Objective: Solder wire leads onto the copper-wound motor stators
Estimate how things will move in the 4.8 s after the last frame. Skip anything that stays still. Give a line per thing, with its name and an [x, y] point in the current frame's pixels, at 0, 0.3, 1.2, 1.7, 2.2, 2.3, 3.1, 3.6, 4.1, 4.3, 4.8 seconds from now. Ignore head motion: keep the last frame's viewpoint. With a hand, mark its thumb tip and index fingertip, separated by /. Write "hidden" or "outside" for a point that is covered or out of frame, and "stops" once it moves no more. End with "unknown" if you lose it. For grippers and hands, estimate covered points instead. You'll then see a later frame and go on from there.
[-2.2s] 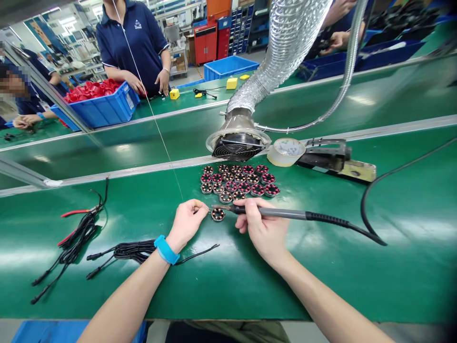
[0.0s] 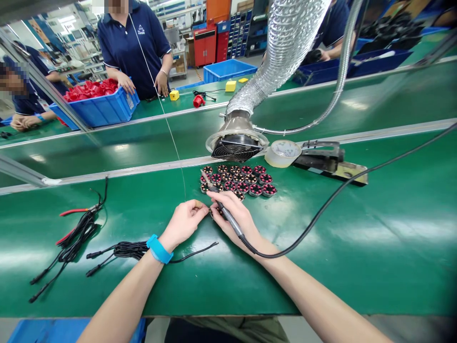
gray soldering iron: [227, 214] [226, 217] [268, 221] [263, 218] [269, 216] [269, 216] [269, 216] [274, 216] [272, 216] [262, 216] [229, 216]
thin silver solder wire: [177, 152] [169, 154] stops
right hand: [216, 207]/[205, 194] [215, 211]/[204, 198] [237, 209]/[231, 215] [235, 208]/[228, 214] [241, 205]/[233, 211] [240, 206]/[232, 211] [242, 204]/[233, 211] [245, 203]/[236, 210] [244, 204]/[235, 209] [237, 204]/[229, 203] [217, 213]/[209, 196]

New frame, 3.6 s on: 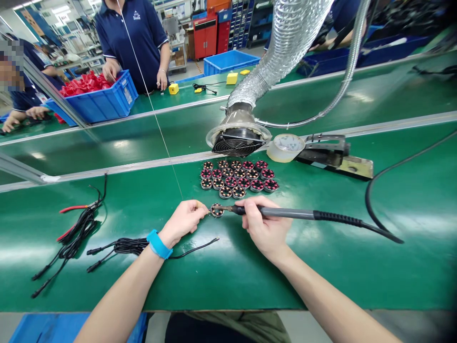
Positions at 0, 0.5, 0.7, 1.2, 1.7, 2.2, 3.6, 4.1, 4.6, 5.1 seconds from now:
gray soldering iron: [275, 212] [273, 212] [263, 212] [229, 212] [225, 215] [224, 219] [230, 215] [259, 211] [268, 218] [264, 218]
right hand: [246, 199]/[236, 206] [245, 200]/[235, 205] [237, 200]/[229, 199] [216, 209]/[209, 192] [215, 211]/[204, 198] [216, 215]/[204, 203] [221, 215]/[212, 195] [234, 200]/[232, 194] [239, 205]/[235, 214] [237, 205]/[234, 214]

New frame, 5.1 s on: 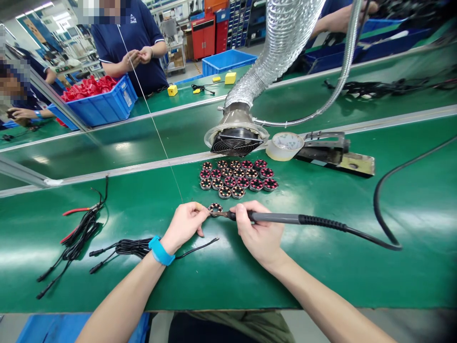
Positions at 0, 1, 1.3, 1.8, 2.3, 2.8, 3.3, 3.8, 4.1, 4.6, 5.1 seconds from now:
gray soldering iron: [263, 217] [273, 214] [267, 215] [228, 215] [225, 214] [227, 210] stops
right hand: [236, 205]/[232, 214] [243, 201]/[237, 208] [237, 201]/[232, 205] [218, 214]/[207, 195] [217, 212]/[206, 197] [218, 211]/[208, 196] [217, 212]/[208, 195] [217, 212]/[209, 195] [216, 211]/[208, 194] stops

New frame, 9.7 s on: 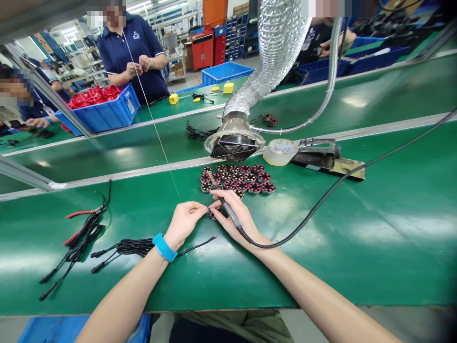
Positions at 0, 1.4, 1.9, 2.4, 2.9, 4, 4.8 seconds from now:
gray soldering iron: [228, 210] [222, 217] [223, 214] [240, 207] [248, 215] [239, 203] [244, 209]
copper-wound motor stator: [214, 213] [213, 211] [205, 206] [201, 203] stops
left hand: [211, 207]/[208, 212] [211, 212]/[208, 220] [204, 200]/[202, 207] [191, 194]/[191, 197] [135, 215]/[137, 216] [169, 172]/[167, 177] [184, 201]/[183, 208]
right hand: [216, 208]/[209, 193] [215, 214]/[204, 203] [214, 211]/[207, 200] [229, 202]/[225, 192] [232, 206]/[231, 195] [228, 206]/[227, 196] [233, 202]/[227, 191]

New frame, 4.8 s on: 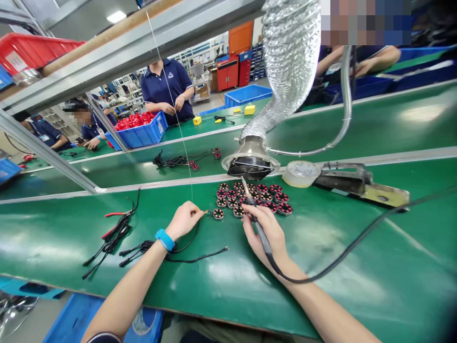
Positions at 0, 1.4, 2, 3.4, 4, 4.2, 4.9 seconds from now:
gray soldering iron: [258, 226] [248, 211] [247, 220] [242, 227] [246, 220] [244, 221] [236, 231]
copper-wound motor stator: [218, 214] [220, 210] [216, 209] [208, 200] stops
copper-wound motor stator: [239, 212] [239, 212] [240, 210] [231, 223] [224, 226] stops
bundled black cable with leads: [151, 247] [157, 245] [155, 246] [158, 244] [159, 241] [159, 241] [163, 242]
left hand: [203, 212]/[201, 219] [217, 202]/[217, 208] [221, 215]/[213, 209] [222, 253]/[218, 254] [223, 228]/[221, 225] [224, 227]/[223, 229] [226, 235]/[226, 239]
right hand: [248, 218]/[241, 207] [248, 212]/[237, 197] [244, 216]/[235, 201] [233, 227]/[227, 212] [228, 221]/[229, 206] [226, 221]/[227, 207] [216, 229]/[216, 213]

